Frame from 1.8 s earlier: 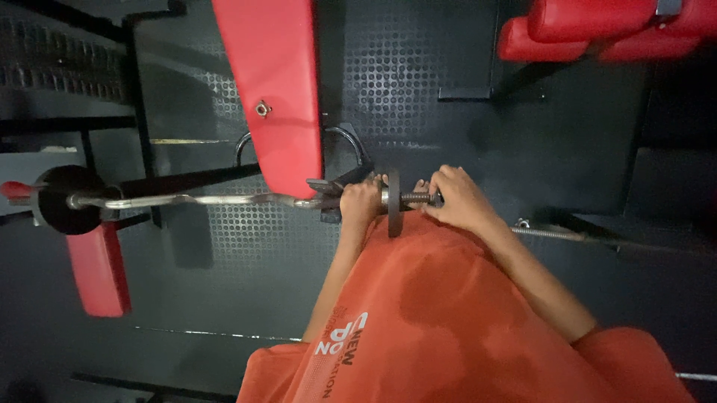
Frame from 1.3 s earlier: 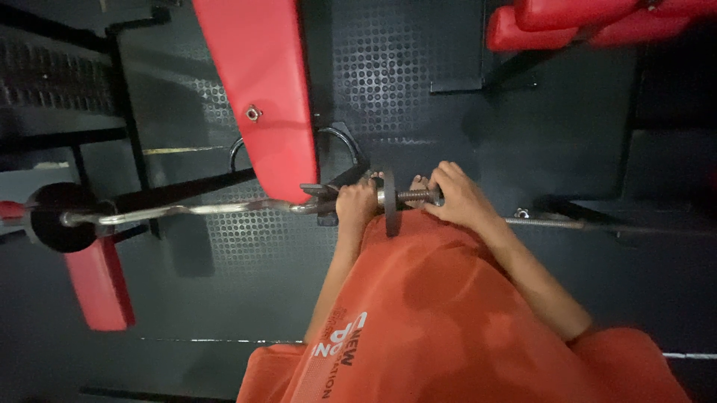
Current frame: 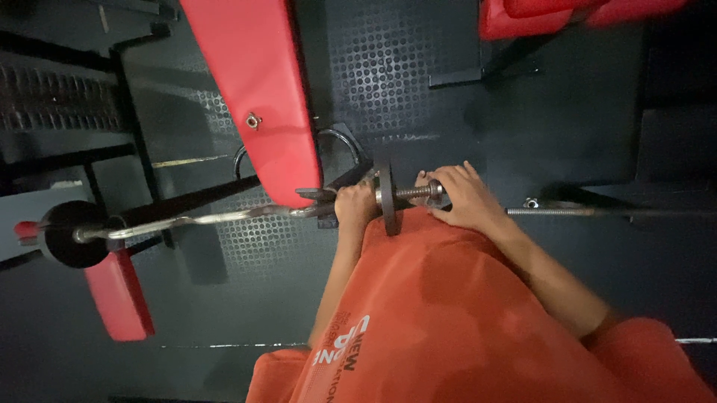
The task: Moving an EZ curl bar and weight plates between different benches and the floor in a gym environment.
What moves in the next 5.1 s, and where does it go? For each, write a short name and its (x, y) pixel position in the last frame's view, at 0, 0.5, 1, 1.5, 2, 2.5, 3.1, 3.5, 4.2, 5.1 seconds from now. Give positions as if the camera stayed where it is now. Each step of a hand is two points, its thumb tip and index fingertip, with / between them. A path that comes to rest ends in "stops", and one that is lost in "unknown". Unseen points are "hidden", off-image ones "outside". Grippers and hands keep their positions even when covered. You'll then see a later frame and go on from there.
metal spinlock collar: (436, 191) (443, 190) (443, 191) (444, 188) (447, 189) (447, 188) (454, 187) (451, 188) (457, 186) (459, 185)
right hand: (433, 212)/(431, 175) (430, 212)/(439, 184) (431, 212)/(443, 186) (431, 212)/(438, 174) (434, 213)/(438, 178) (431, 196)/(441, 184) (439, 192)/(451, 193) (443, 187)/(450, 185) (463, 177)/(463, 163) (466, 176)/(464, 162)

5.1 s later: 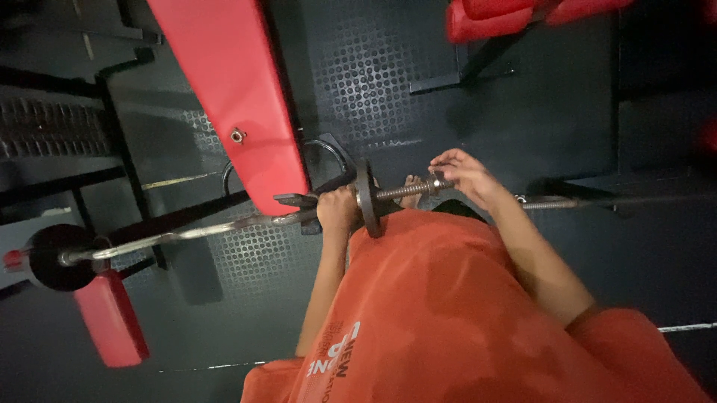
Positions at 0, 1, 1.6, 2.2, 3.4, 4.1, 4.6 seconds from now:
right hand: (442, 173)/(440, 160) (442, 168)/(436, 167) (438, 167)/(432, 182) (450, 196)/(443, 177) (442, 166)/(445, 176) (460, 190)/(448, 165) (453, 180)/(449, 161)

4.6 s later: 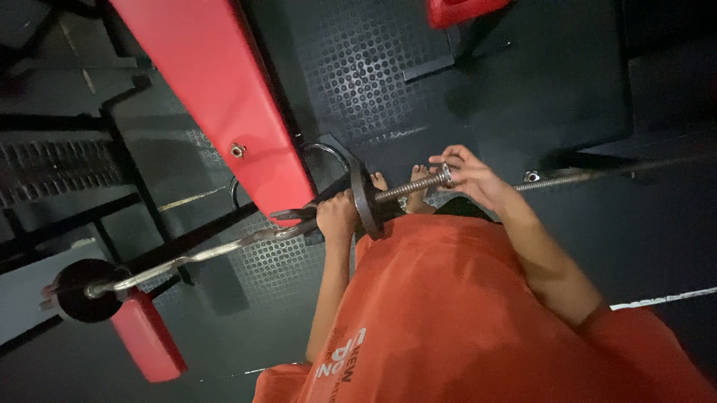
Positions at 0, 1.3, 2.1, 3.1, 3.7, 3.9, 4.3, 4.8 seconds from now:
right hand: (449, 175)/(444, 155) (452, 188)/(451, 169) (442, 155)/(446, 167) (444, 170)/(441, 169) (445, 181)/(443, 166) (464, 189)/(449, 170) (447, 179)/(440, 171) (442, 161)/(443, 172)

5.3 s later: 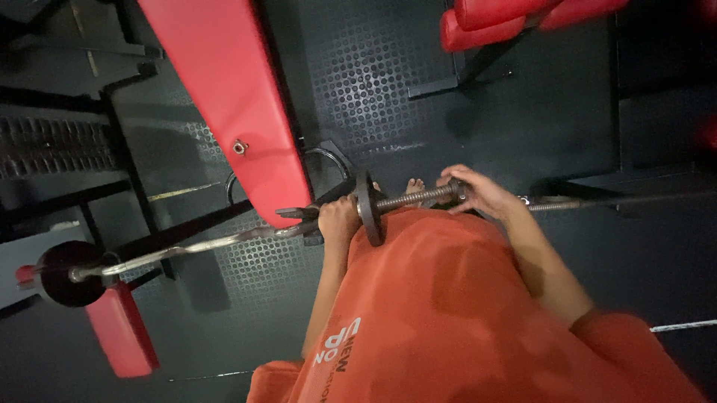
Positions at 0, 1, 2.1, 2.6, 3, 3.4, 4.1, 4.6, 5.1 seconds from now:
metal spinlock collar: (458, 190) (481, 195) (270, 291) (212, 206) (252, 153) (246, 135) (257, 145) stops
left hand: (350, 200)/(350, 207) (353, 206)/(355, 212) (235, 321)/(233, 307) (189, 268)/(193, 261) (211, 228)/(211, 236) (201, 226)/(196, 231) (214, 238)/(215, 243) (199, 245)/(205, 250) (232, 282)/(201, 269)
right hand: (452, 172)/(441, 177) (478, 182)/(478, 190) (262, 308)/(271, 277) (209, 216)/(209, 192) (251, 161)/(255, 145) (249, 146)/(250, 128) (234, 163)/(241, 161) (258, 315)/(259, 305) (366, 321)/(368, 308)

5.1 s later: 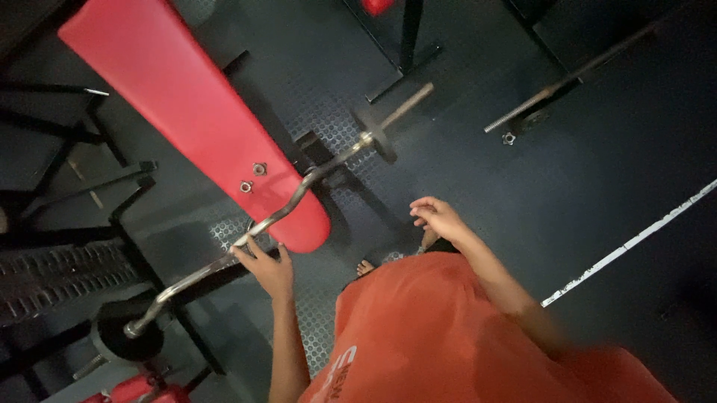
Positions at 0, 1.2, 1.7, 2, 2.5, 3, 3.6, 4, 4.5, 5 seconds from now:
black weight plate: (374, 134) (374, 140) (394, 121) (422, 111) (475, 94) (502, 100) (460, 166) (453, 204) (439, 227) (393, 205)
left hand: (281, 244)/(249, 237) (380, 119)/(353, 123) (402, 95)/(373, 102) (430, 67)/(396, 75) (467, 51)/(442, 59) (499, 54)/(470, 61) (465, 166)/(451, 166) (453, 223)/(440, 212) (420, 259)/(406, 255) (437, 258)/(427, 256)
right hand: (415, 211)/(412, 207) (362, 104)/(360, 117) (369, 61)/(374, 79) (408, 66)/(415, 86) (481, 25)/(480, 55) (524, 49)/(509, 70) (478, 152)/(480, 140) (468, 211)/(459, 205) (433, 242)/(424, 239) (385, 221)/(380, 214)

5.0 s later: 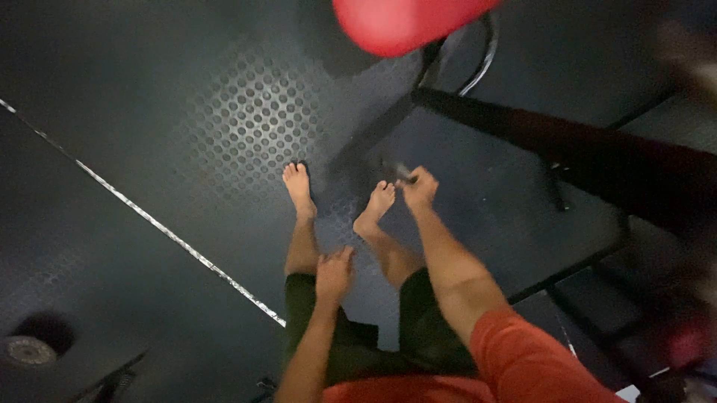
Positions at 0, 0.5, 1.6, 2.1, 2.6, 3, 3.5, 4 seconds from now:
black weight plate: (397, 170) (434, 66) (463, 47) (405, 131) (405, 131) hidden hidden hidden
left hand: (353, 268)/(353, 251) (355, 235)/(359, 231) (355, 242)/(353, 237) (302, 247)/(306, 245) (86, 306)/(99, 299) (129, 245)/(150, 237) outside outside
right hand: (399, 183)/(410, 177) (433, 79)/(439, 73) (454, 77)/(487, 65) (377, 263)/(374, 256) (393, 214)/(396, 194) (352, 244)/(350, 223) outside outside

